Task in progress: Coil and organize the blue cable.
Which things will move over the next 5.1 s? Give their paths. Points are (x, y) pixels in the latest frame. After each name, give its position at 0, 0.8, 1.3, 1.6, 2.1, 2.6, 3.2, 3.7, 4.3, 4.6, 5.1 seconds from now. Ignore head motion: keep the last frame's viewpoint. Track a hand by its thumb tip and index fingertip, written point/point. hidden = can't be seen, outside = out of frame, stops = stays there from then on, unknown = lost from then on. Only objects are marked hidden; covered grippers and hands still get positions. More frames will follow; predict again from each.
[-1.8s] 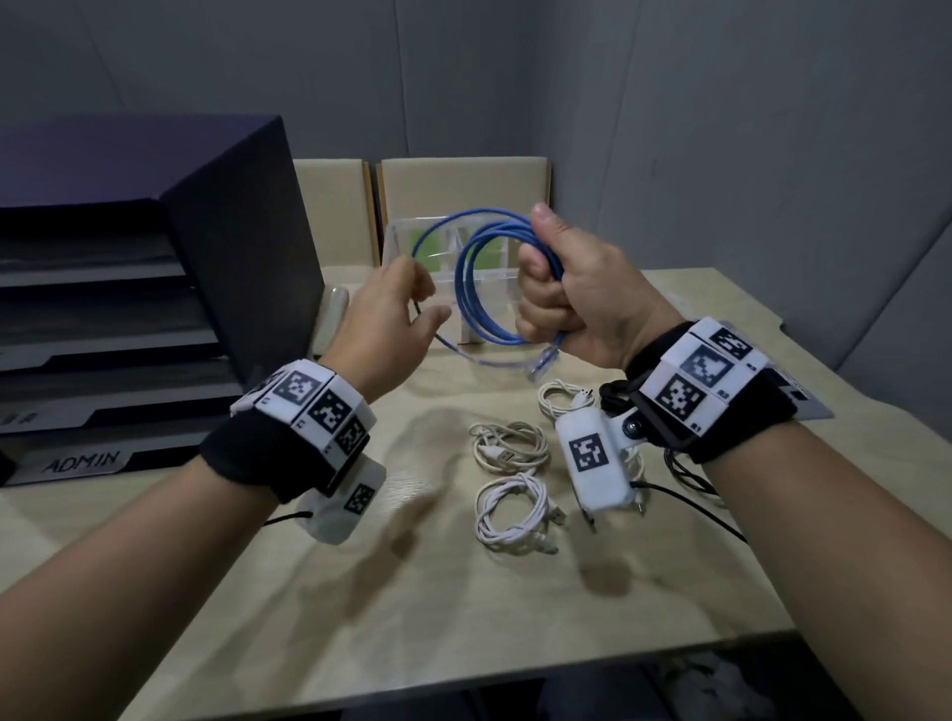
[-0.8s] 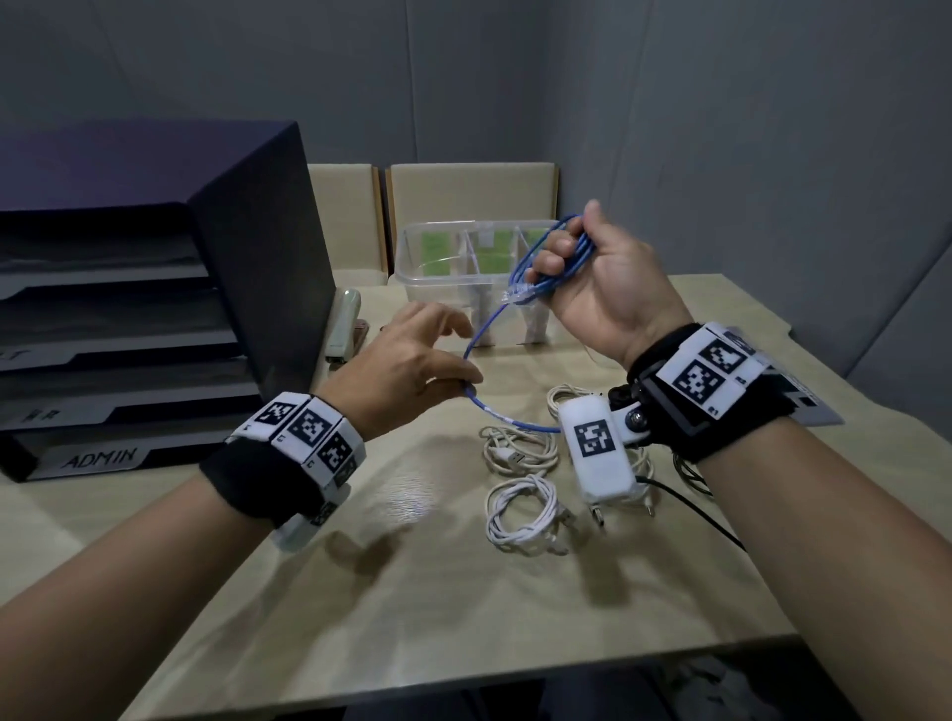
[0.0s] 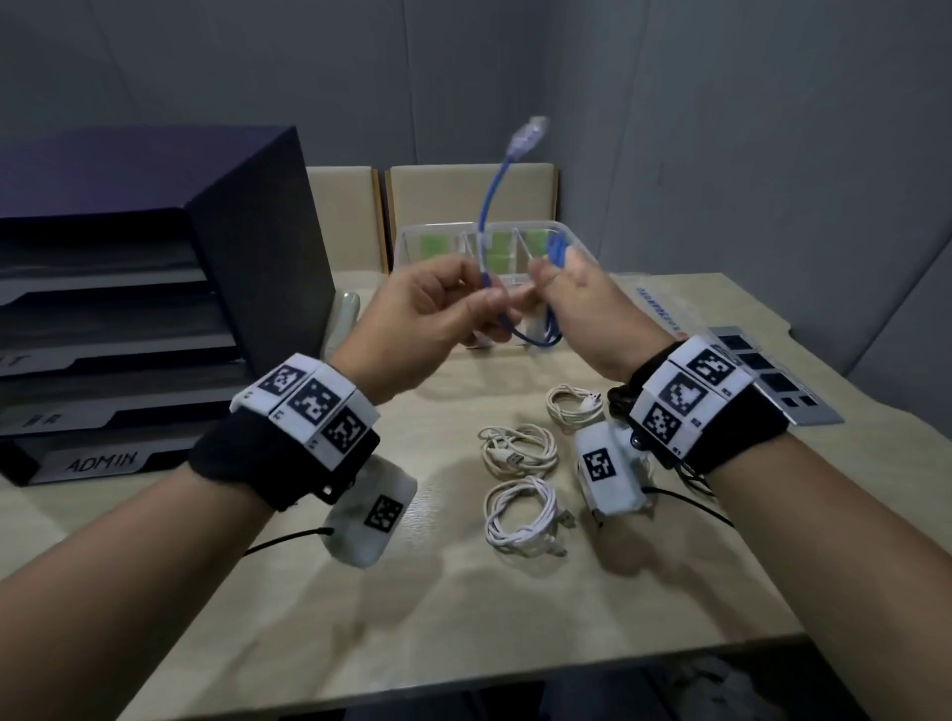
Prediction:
blue ethernet cable: (533, 290) (498, 322) (498, 322) (503, 324) (500, 330) (501, 320) (503, 315) (492, 322) (514, 321) (505, 325) (508, 315)
left hand: (498, 298)/(504, 303) (504, 321)/(485, 271) (468, 303)/(479, 288) (470, 301)/(484, 296) (479, 289)/(487, 297) (446, 302)/(455, 302) (482, 300)/(483, 312) (497, 347)/(505, 351) (468, 311)/(471, 308) (440, 276)/(445, 272) (454, 293)/(459, 299)
right hand: (535, 255)/(524, 275) (521, 232)/(524, 302) (512, 231)/(503, 297) (504, 253)/(505, 256) (490, 286)/(478, 285) (499, 272)/(496, 285) (509, 268)/(505, 282) (499, 273)/(489, 279) (520, 275)/(506, 282) (508, 280)/(507, 304) (518, 265)/(518, 290)

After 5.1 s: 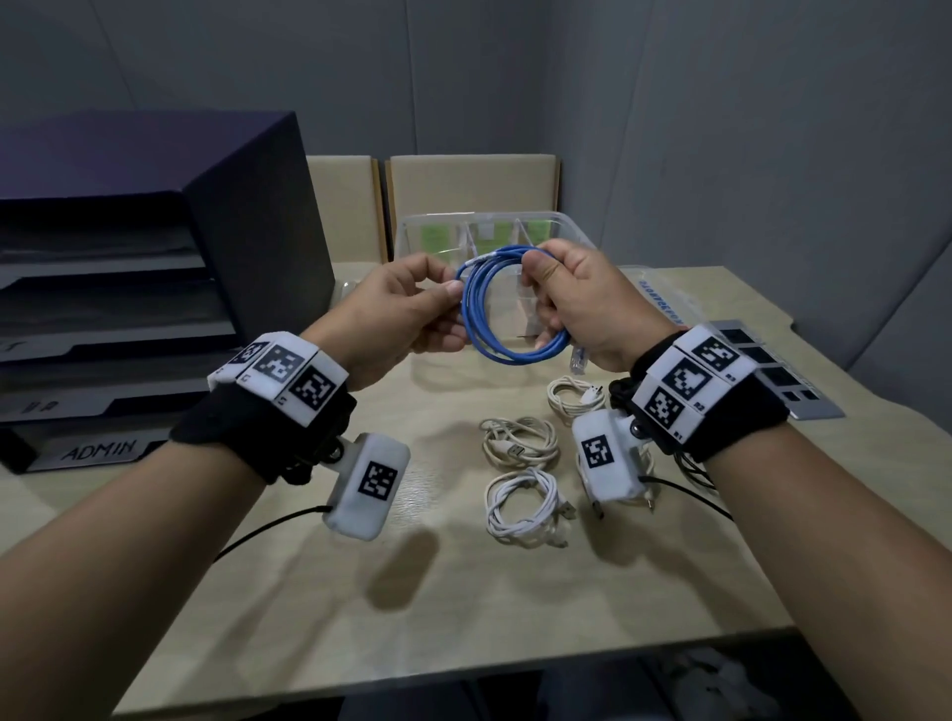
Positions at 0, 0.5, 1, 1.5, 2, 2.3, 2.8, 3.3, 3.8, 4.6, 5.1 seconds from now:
blue ethernet cable: (512, 305) (508, 316) (511, 321) (505, 320) (499, 323) (498, 328) (498, 331) (493, 330) (494, 314) (495, 324) (502, 329)
left hand: (457, 282)/(463, 288) (459, 299)/(467, 314) (457, 327)/(462, 323) (449, 298)/(454, 295) (453, 298)/(460, 293) (446, 300)/(459, 292) (457, 314)/(459, 305) (451, 325)/(450, 303) (474, 307)/(473, 301) (455, 281)/(503, 307) (470, 312)/(480, 316)
right hand: (523, 254)/(522, 280) (519, 260)/(520, 290) (521, 268)/(519, 295) (508, 269)/(511, 299) (507, 271)/(509, 303) (504, 278)/(505, 310) (500, 279)/(505, 303) (494, 276)/(500, 305) (508, 261)/(509, 289) (505, 271)/(501, 296) (506, 276)/(495, 298)

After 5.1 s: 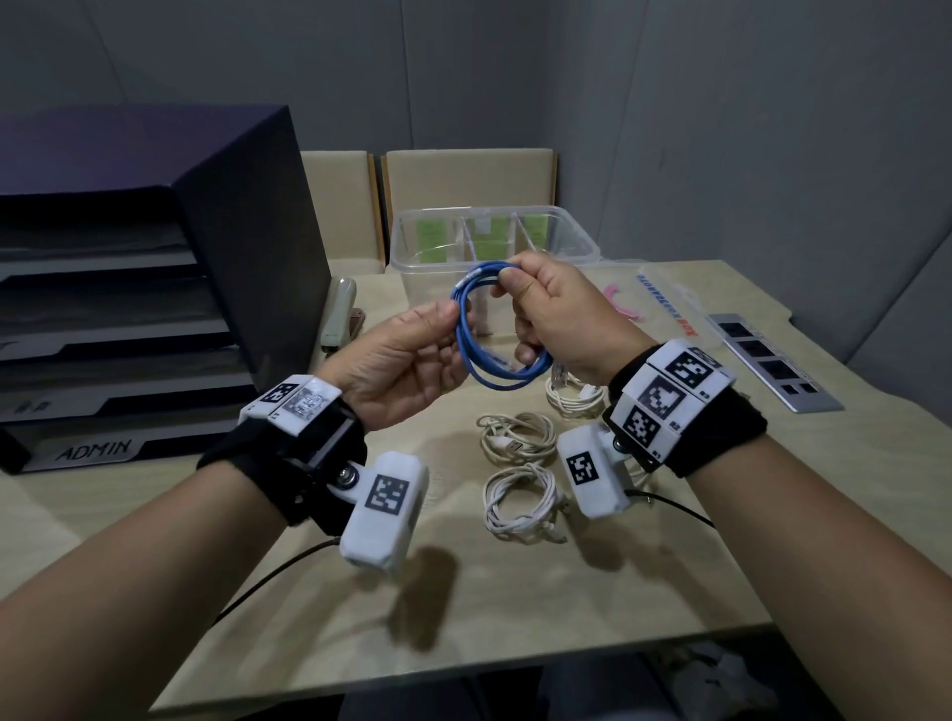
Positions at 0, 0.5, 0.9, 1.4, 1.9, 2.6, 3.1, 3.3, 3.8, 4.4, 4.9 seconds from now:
blue ethernet cable: (498, 324) (487, 323) (457, 326) (474, 331) (489, 314) (467, 334) (488, 315) (483, 309) (465, 277) (486, 292) (480, 288)
left hand: (466, 307)/(476, 312) (438, 274)/(457, 309) (418, 272)/(430, 305) (441, 282)/(455, 312) (447, 262)/(452, 298) (446, 277)/(461, 304) (448, 263)/(451, 298) (437, 257)/(442, 292) (402, 236)/(421, 267) (437, 255)/(477, 288) (460, 305)/(459, 298)
right hand: (502, 271)/(491, 293) (497, 276)/(488, 298) (518, 331)/(516, 347) (508, 307)/(514, 308) (507, 311)/(522, 287) (525, 311)/(531, 308) (499, 315)/(528, 301) (499, 289)/(516, 271) (491, 303)/(503, 271) (514, 304)/(507, 296) (510, 303)/(506, 297)

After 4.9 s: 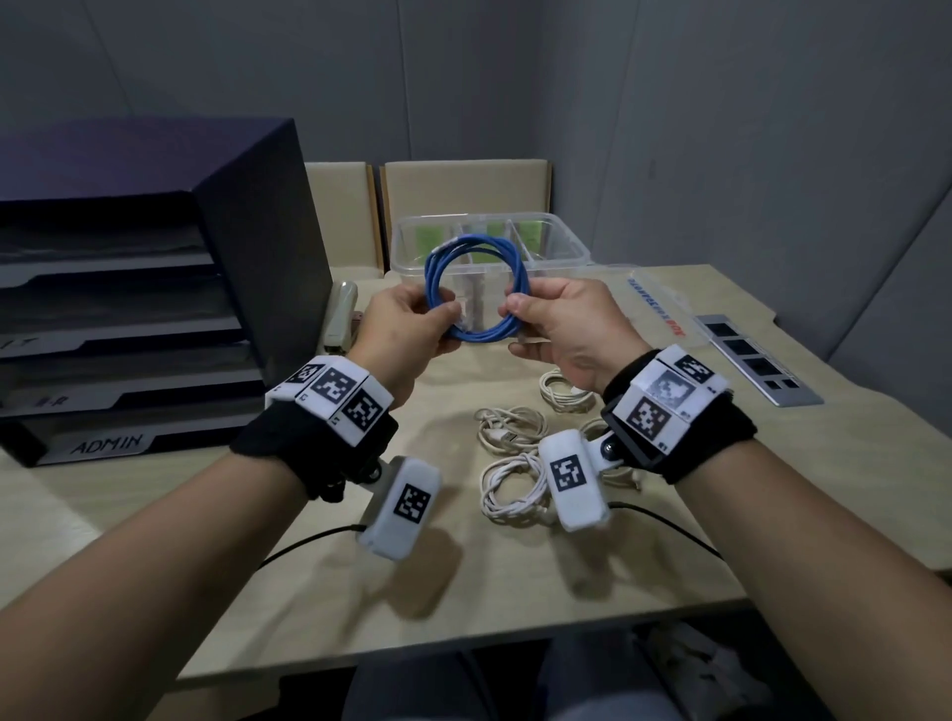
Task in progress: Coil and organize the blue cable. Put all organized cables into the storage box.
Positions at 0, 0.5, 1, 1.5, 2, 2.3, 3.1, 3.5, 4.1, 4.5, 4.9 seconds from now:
blue ethernet cable: (476, 287) (478, 294) (492, 322) (472, 227) (444, 260) (432, 300) (430, 314) stops
coiled off-white cable: (509, 430) (509, 430) (509, 430) (509, 430) (509, 430) (509, 430) (509, 430) (525, 430) (525, 318) (499, 243) (496, 261)
coiled beige cable: (619, 467) (619, 467) (619, 467) (619, 467) (619, 467) (619, 467) (619, 467) (597, 460) (571, 351) (540, 232) (520, 263)
left hand: (457, 302)/(456, 296) (463, 315)/(468, 320) (471, 325)/(496, 365) (396, 232)/(387, 256) (398, 277)/(392, 270) (409, 282)/(399, 283) (408, 267)/(398, 284) (491, 441)/(513, 424) (524, 332)/(504, 340) (507, 236)/(491, 246) (507, 264)/(480, 255)
right hand: (504, 300)/(499, 293) (510, 294)/(503, 287) (522, 313)/(524, 307) (491, 218)/(491, 211) (453, 241)/(454, 239) (442, 278)/(449, 286) (508, 280)/(518, 279) (612, 445)/(609, 439) (576, 344)/(590, 361) (544, 224)/(546, 238) (526, 260)/(526, 251)

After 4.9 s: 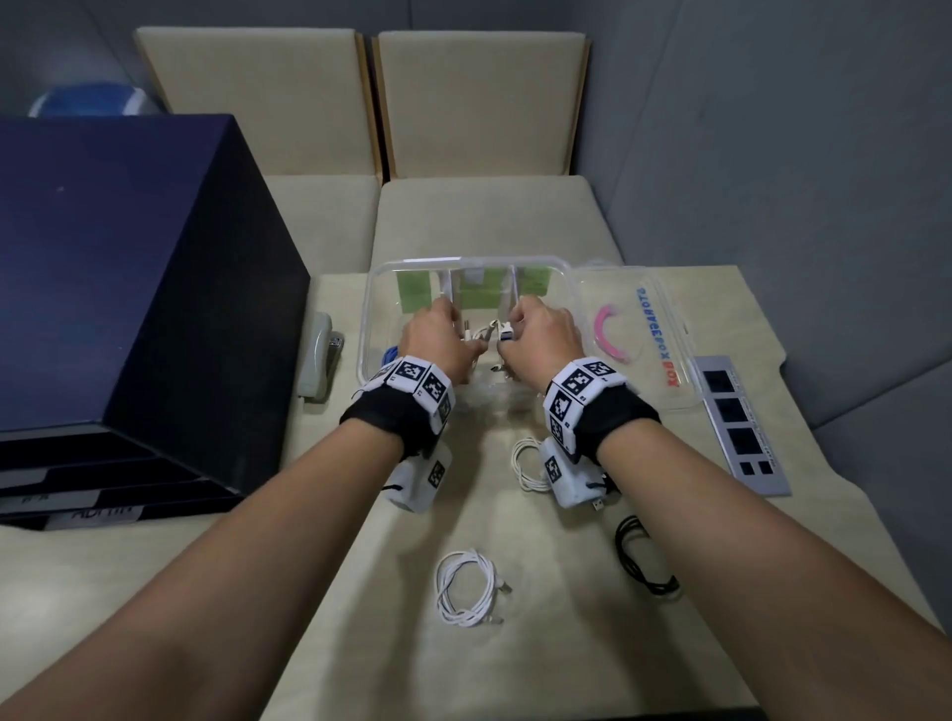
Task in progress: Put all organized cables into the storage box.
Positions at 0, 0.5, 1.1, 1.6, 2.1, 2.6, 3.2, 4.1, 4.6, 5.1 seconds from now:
coiled white cable: (467, 587) (467, 587) (493, 563) (486, 321) hidden hidden hidden hidden hidden hidden
small coiled white cable: (530, 464) (530, 464) (533, 471) (527, 320) hidden hidden hidden hidden hidden hidden
tightly coiled black cable: (600, 460) (600, 460) (600, 460) (600, 460) (600, 460) (603, 465) (580, 320) (549, 360) stops
loosely coiled black cables: (647, 553) (647, 553) (647, 553) (647, 553) (647, 553) (674, 520) (660, 482) (552, 326) stops
left hand: (487, 339)/(460, 320) (496, 512)/(484, 510) (488, 592)/(477, 577) (505, 321)/(481, 326) (523, 351)/(521, 357) (585, 488)/(602, 466) (592, 328)/(580, 305) (513, 389)/(521, 383) (518, 392)/(521, 385) (523, 387)/(519, 387)
right hand: (509, 337)/(511, 320) (534, 421)/(531, 425) (549, 488)/(537, 476) (530, 329)/(546, 310) (551, 349)/(552, 350) (676, 544)/(660, 505) (655, 473)/(657, 457) (574, 321)/(559, 303) (643, 387)/(648, 376) (680, 388)/(688, 396)

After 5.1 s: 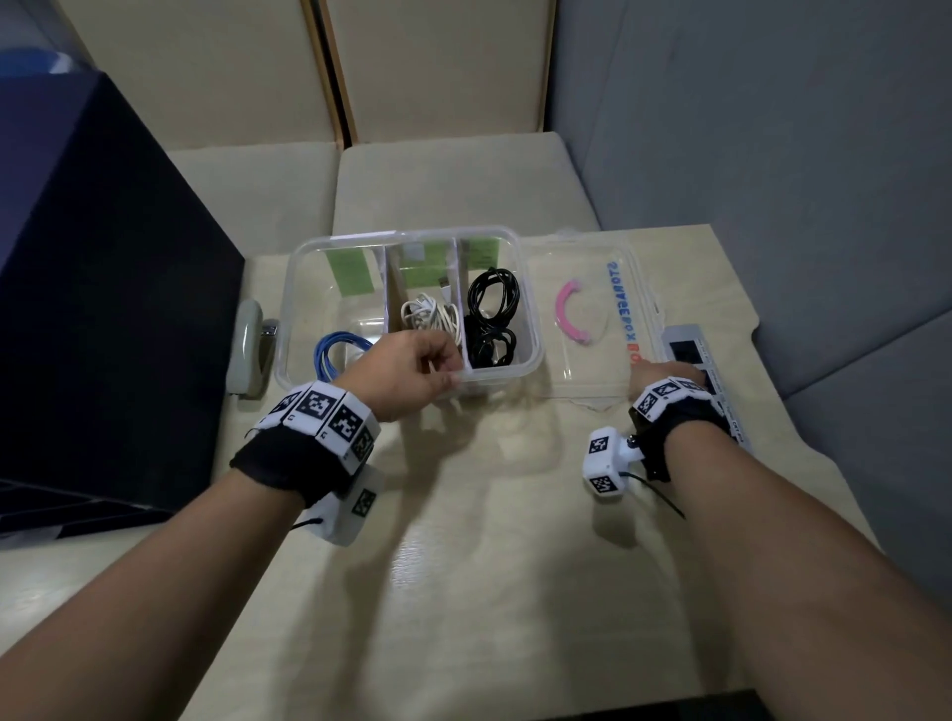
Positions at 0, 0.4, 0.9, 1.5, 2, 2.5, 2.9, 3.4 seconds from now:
clear lid with pink handle: (589, 315) (591, 249) (407, 267) (393, 312) (403, 312) (397, 306) stops
left hand: (460, 375)/(454, 377) (459, 375)/(457, 373) (277, 245)/(301, 263) (275, 327)/(255, 304) (293, 314)/(271, 299) (296, 317)/(269, 296) (298, 315)/(284, 311) (294, 314)/(283, 308)
right hand: (643, 363)/(653, 370) (663, 292)/(666, 287) (533, 326)/(524, 330) (516, 302)/(536, 281) (531, 308)/(539, 274) (530, 299)/(532, 267) (540, 308)/(540, 286) (544, 291)/(539, 302)

